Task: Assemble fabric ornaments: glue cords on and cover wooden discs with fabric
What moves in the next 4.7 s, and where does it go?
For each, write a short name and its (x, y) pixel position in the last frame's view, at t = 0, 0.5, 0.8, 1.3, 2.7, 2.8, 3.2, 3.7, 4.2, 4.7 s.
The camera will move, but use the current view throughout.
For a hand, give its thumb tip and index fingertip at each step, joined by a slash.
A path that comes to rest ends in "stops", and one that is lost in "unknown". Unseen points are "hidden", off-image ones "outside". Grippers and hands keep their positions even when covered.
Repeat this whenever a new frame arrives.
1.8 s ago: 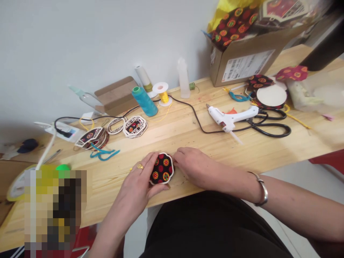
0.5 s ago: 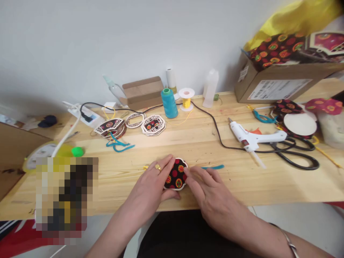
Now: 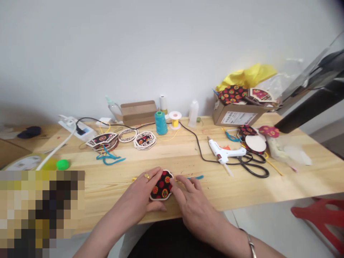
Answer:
white hot glue gun: (224, 153) (224, 153) (224, 153) (220, 138) (222, 139) stops
left hand: (162, 201)/(165, 172) (162, 194)/(165, 171) (161, 194)/(163, 171) (163, 197)/(164, 172) (151, 196)/(150, 165) (154, 198)/(154, 167) (153, 195)/(154, 168) (149, 192)/(153, 170) (150, 195)/(162, 168) (151, 196)/(165, 166)
right hand: (181, 199)/(169, 189) (204, 183)/(186, 167) (235, 153)/(221, 144) (226, 139)/(216, 133) (170, 193)/(165, 175) (170, 193)/(165, 175) (171, 193)/(164, 175) (169, 194)/(162, 174) (165, 196)/(162, 174) (168, 193)/(162, 175)

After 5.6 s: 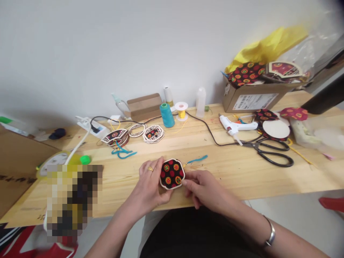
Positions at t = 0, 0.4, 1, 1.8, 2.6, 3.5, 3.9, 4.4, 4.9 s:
black floral fabric ornament with yellow loop and teal tassel: (172, 174) (181, 166) (194, 150) (188, 149) (189, 146) (190, 141) stops
left hand: (169, 185)/(167, 158) (180, 175)/(170, 149) (189, 140)/(192, 139) (184, 137)/(188, 142) (181, 136)/(187, 136) (183, 136)/(186, 134) (186, 141)/(187, 134) (186, 141)/(189, 135) (186, 141)/(188, 137)
right hand: (182, 181)/(179, 188) (190, 166)/(191, 177) (201, 140)/(209, 149) (194, 136)/(201, 147) (193, 137)/(199, 144) (195, 133)/(199, 141) (196, 132)/(198, 139) stops

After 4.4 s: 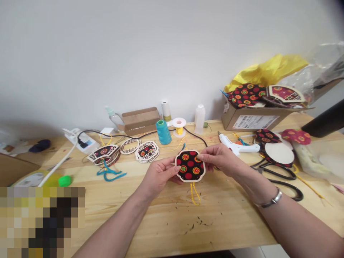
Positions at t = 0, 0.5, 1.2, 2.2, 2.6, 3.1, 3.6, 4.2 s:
black floral fabric ornament with yellow loop and teal tassel: (190, 166) (189, 165) (183, 159) (184, 158) (184, 158) (184, 159) (181, 156) (183, 160)
left hand: (183, 167)/(187, 157) (183, 166)/(185, 160) (179, 160)/(179, 155) (181, 162)/(180, 155) (181, 162)/(180, 155) (181, 162)/(179, 155) (180, 160)/(177, 154) (180, 163)/(179, 155)
right hand: (196, 156)/(199, 164) (197, 155)/(200, 164) (191, 156)/(192, 161) (191, 155)/(193, 160) (192, 155)/(194, 160) (193, 154)/(194, 160) (188, 159)/(191, 164) (191, 161)/(198, 166)

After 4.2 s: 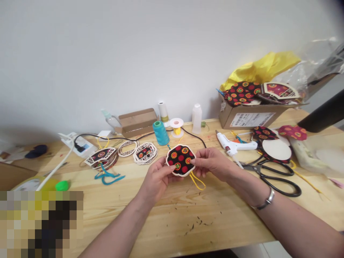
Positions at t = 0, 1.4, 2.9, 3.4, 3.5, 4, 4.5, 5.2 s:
black floral fabric ornament with yellow loop and teal tassel: (181, 161) (185, 186) (183, 222) (183, 226) (183, 226) (184, 229) stops
left hand: (178, 164)/(177, 156) (159, 150)/(154, 143) (175, 201)/(183, 195) (173, 205)/(179, 196) (174, 206)/(179, 196) (172, 209)/(178, 199) (173, 211)/(178, 198) (177, 207)/(182, 199)
right hand: (189, 161)/(196, 166) (197, 184)/(202, 182) (207, 206)/(201, 202) (195, 214)/(187, 212) (196, 215)/(188, 213) (198, 215)/(191, 218) (196, 216)/(194, 223) (196, 211)/(199, 223)

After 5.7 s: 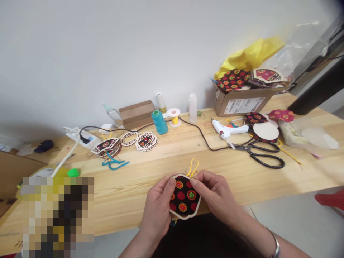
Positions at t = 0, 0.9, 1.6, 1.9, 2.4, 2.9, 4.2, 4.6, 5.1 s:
black floral fabric ornament with yellow loop and teal tassel: (184, 196) (184, 199) (177, 200) (148, 181) (129, 174) (131, 175) (133, 176) stops
left hand: (176, 178)/(179, 172) (178, 180)/(182, 180) (173, 180)/(175, 182) (142, 167)/(143, 166) (129, 167)/(126, 167) (128, 167)/(127, 168) (143, 176)/(129, 166) stops
right hand: (191, 179)/(196, 191) (190, 179)/(197, 190) (185, 181)/(186, 189) (197, 171)/(194, 171) (200, 168)/(198, 172) (200, 168)/(197, 173) (201, 170)/(197, 172) (171, 167)/(167, 162) (136, 154)/(137, 133)

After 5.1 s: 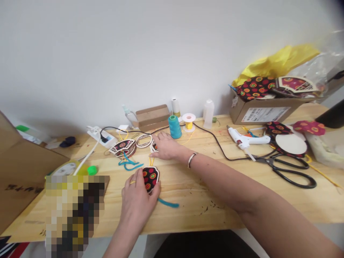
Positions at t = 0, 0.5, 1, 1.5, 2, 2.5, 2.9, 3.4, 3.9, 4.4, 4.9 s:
black floral fabric ornament with yellow loop and teal tassel: (148, 178) (148, 179) (148, 178) (148, 178) (148, 167) (149, 162) (168, 178) (175, 191) stops
stack of wooden lattice frames with fabric: (159, 146) (174, 157) (203, 152) (214, 151) (216, 151) (208, 161) (211, 165) (187, 145) (190, 146) stops
left hand: (155, 180)/(143, 168) (155, 180)/(143, 168) (155, 179)/(143, 168) (155, 178)/(144, 168) (154, 168)/(145, 159) (155, 164)/(147, 155) (170, 186)/(167, 163) (174, 204)/(179, 174) (177, 206)/(180, 172) (182, 212)/(178, 170) (180, 202)/(178, 174)
right hand: (150, 156)/(152, 135) (167, 167)/(166, 147) (195, 156)/(197, 137) (209, 138)/(205, 139) (211, 138)/(205, 138) (203, 168)/(198, 148) (208, 170)/(203, 155) (180, 149)/(187, 129) (211, 195)/(205, 195) (209, 195)/(206, 197) (206, 192)/(205, 196)

